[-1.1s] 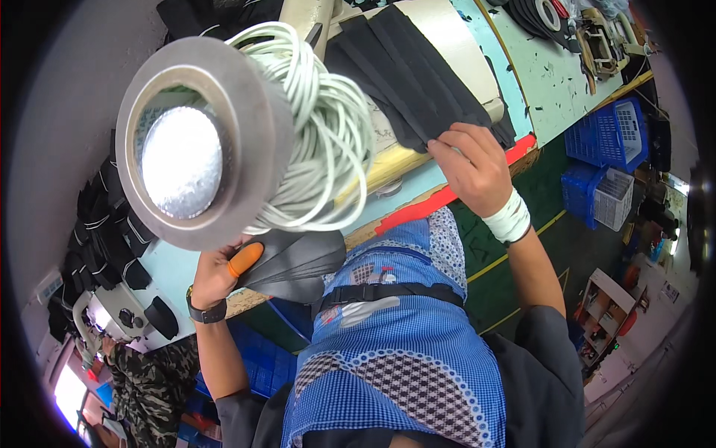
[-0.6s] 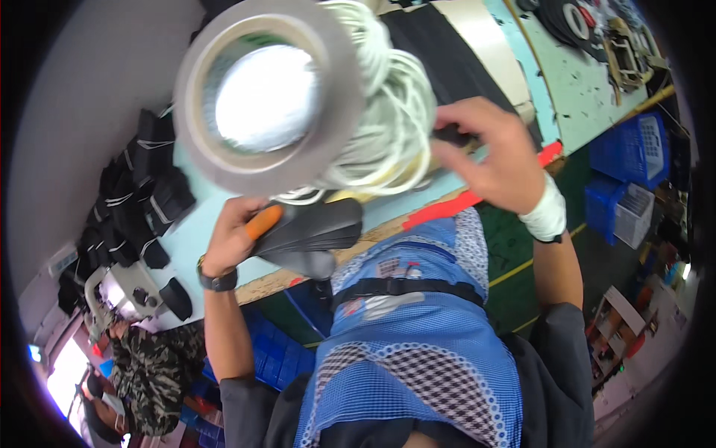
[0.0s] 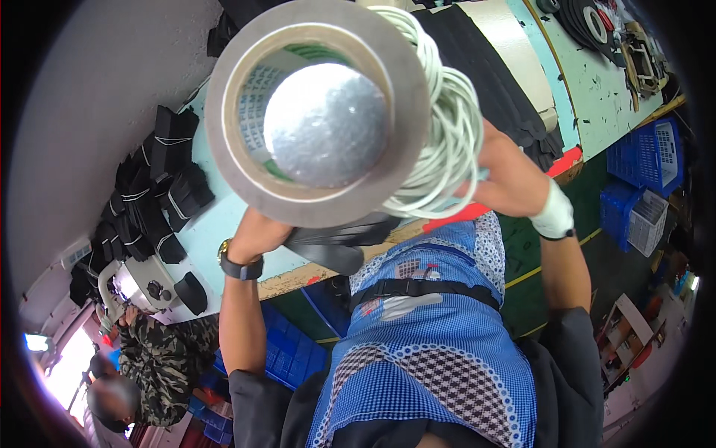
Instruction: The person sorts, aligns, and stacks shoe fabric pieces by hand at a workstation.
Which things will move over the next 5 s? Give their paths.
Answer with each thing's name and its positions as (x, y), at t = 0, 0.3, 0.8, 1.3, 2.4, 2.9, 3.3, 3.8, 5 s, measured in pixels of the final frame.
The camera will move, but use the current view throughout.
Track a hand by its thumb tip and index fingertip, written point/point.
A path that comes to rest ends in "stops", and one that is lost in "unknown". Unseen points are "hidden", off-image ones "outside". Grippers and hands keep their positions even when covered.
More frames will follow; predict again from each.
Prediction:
fanned stack of dark grey fabric strips: (336, 241) (328, 247) (339, 243) (343, 236) (356, 222) (340, 228) (329, 230) (332, 225) (340, 223)
left hand: (308, 208)/(310, 184) (315, 218)/(313, 186) (316, 212)/(317, 198) (314, 201)/(314, 191) (335, 186)/(337, 178) (322, 216)/(320, 213) (314, 217)/(312, 224) (318, 198)/(327, 194) (322, 200)/(320, 195)
right hand: (454, 190)/(447, 183) (542, 142)/(543, 121) (499, 139)/(499, 131) (482, 154)/(480, 142) (425, 156)/(426, 133) (425, 180)/(426, 174) (441, 183)/(448, 178) (425, 152)/(433, 145) (486, 157)/(483, 145)

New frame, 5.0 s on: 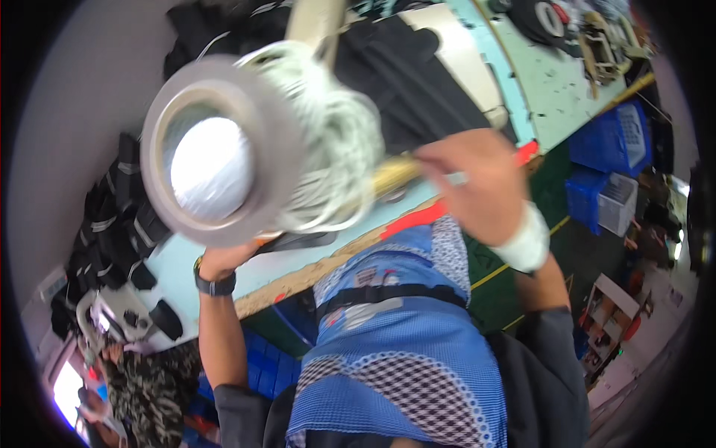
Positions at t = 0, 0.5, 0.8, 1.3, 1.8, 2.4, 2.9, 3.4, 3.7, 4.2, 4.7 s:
fanned stack of dark grey fabric strips: (298, 240) (306, 230) (282, 244) (302, 234) (313, 228) hidden hidden hidden hidden hidden hidden
pile of black fabric strips: (412, 87) (412, 87) (412, 87) (412, 87) (412, 87) (412, 87) (414, 79) (425, 74) (458, 127) (451, 144) (454, 161)
single black fabric strip: hidden hidden (417, 88) (455, 74) (455, 74) (455, 74) hidden hidden hidden hidden hidden
left hand: (278, 218)/(277, 214) (291, 198)/(286, 192) (269, 220)/(269, 212) (284, 208)/(284, 189) (292, 204)/(292, 189) (300, 197)/(301, 185) (330, 255)/(321, 266) (422, 244)/(415, 243) (451, 140)/(464, 135) (448, 142)/(453, 135) (450, 138)/(454, 133)
right hand: (432, 163)/(427, 152) (362, 175)/(354, 146) (463, 138)/(461, 122) (425, 155)/(424, 147) (396, 165)/(396, 157) (384, 170)/(381, 154) (407, 118)/(447, 44) (451, 115)/(468, 87) (481, 155)/(462, 140) (479, 190)/(479, 128) (465, 105)/(464, 95)

